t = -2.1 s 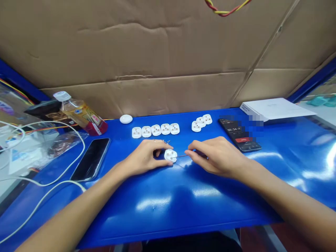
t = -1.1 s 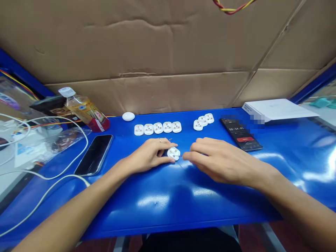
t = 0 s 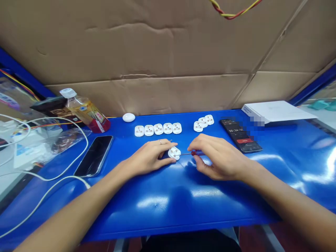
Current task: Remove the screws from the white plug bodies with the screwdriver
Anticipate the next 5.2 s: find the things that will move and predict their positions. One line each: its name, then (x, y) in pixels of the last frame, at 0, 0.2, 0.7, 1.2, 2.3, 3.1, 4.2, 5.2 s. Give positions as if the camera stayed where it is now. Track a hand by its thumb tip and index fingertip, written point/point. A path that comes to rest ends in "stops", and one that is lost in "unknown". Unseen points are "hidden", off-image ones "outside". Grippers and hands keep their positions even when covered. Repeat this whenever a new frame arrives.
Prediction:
red-handled screwdriver: (193, 153) (193, 153) (194, 152) (194, 152) (194, 152) (194, 152) (179, 193) (188, 142)
left hand: (176, 160)/(180, 147) (176, 161)/(180, 146) (176, 161)/(180, 146) (176, 161)/(180, 146) (176, 160)/(180, 147) (175, 160)/(180, 146) (174, 151)/(177, 140) (171, 143)/(172, 140)
right hand: (196, 155)/(190, 152) (193, 153)/(190, 149) (196, 155)/(190, 153) (194, 156)/(189, 150) (196, 157)/(191, 154) (196, 158)/(191, 156) (180, 213)/(174, 200) (188, 144)/(183, 144)

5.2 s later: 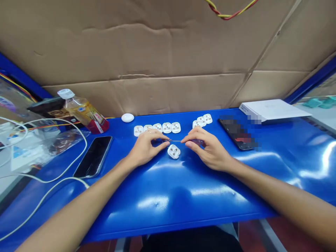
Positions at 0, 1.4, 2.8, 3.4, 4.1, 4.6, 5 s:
red-handled screwdriver: (187, 141) (195, 129) hidden (193, 143) (191, 146) (192, 143) (193, 143)
white plug body: (174, 151) (186, 127) stops
white plug body: (196, 124) hidden (173, 153) (168, 156) (169, 157) (171, 156) (172, 157)
left hand: (170, 143)/(171, 140) (159, 132)/(160, 134) (162, 135)/(164, 134) (168, 164)/(164, 153) (169, 162)/(169, 154) (172, 163)/(171, 155) (171, 163)/(172, 155)
right hand: (187, 143)/(182, 143) (185, 133)/(188, 125) (175, 157)/(177, 146) (190, 138)/(194, 145) (185, 141)/(189, 147) (187, 138)/(191, 137) (189, 138)/(190, 138)

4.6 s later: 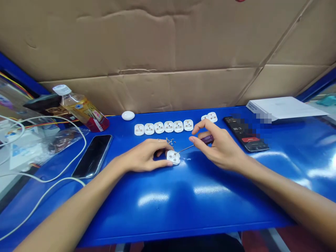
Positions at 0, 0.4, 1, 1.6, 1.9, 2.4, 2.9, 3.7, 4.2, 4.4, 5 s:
right hand: (191, 139)/(195, 137) (192, 139)/(194, 139) (194, 141)/(191, 139) (197, 144)/(195, 140) (196, 143)/(195, 141) (200, 147)/(196, 143) (197, 143)/(195, 141) (196, 143)/(194, 137) (197, 143)/(195, 142) (198, 145)/(195, 142) (195, 144)/(195, 141)

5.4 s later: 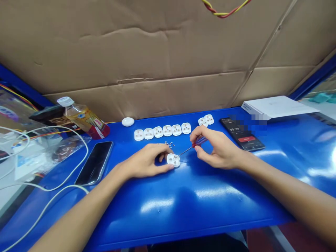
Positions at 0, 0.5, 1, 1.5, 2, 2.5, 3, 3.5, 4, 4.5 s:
red-handled screwdriver: (194, 145) (190, 138) (190, 139) (195, 146) (192, 152) (192, 152) (192, 153) (192, 153) (193, 153) (193, 148)
left hand: (174, 168)/(173, 159) (168, 146)/(170, 145) (168, 147)/(175, 147) (170, 156)/(168, 151) (175, 168)/(176, 155) (175, 168)/(175, 156) (174, 168)/(177, 158) (174, 168)/(178, 155) stops
right hand: (196, 148)/(193, 144) (192, 140)/(190, 138) (191, 141)/(188, 140) (195, 146)/(194, 148) (193, 153)/(191, 155) (193, 152)/(191, 154) (193, 151)/(192, 154) (194, 151)/(192, 155) (194, 151)/(192, 155) (192, 140)/(191, 148)

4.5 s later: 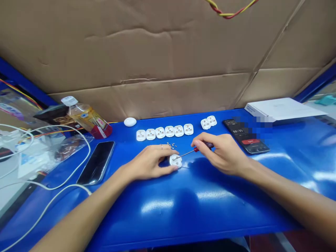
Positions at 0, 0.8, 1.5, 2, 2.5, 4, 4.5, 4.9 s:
right hand: (195, 142)/(194, 150) (196, 153)/(190, 150) stops

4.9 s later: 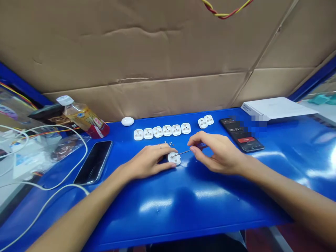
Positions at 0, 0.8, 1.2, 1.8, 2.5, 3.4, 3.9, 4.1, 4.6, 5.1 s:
red-handled screwdriver: (193, 149) (192, 149) (193, 142) (188, 142) (192, 142) (195, 155) (195, 155) (195, 155) (195, 154) (193, 154)
left hand: (176, 166)/(179, 154) (176, 166)/(180, 154) (175, 160)/(176, 147) (169, 144)/(170, 145) (165, 141)/(167, 137) (179, 174)/(180, 157) (179, 171)/(180, 158) (179, 169)/(180, 157) (179, 166)/(181, 156) (178, 166)/(180, 155)
right hand: (193, 149)/(191, 148) (194, 152)/(189, 148) (197, 146)/(191, 142) (190, 146)/(184, 144) (195, 142)/(192, 143) (197, 151)/(191, 152) (194, 152)/(190, 153) (192, 150)/(191, 150) (192, 157)/(182, 151) (193, 158)/(185, 152)

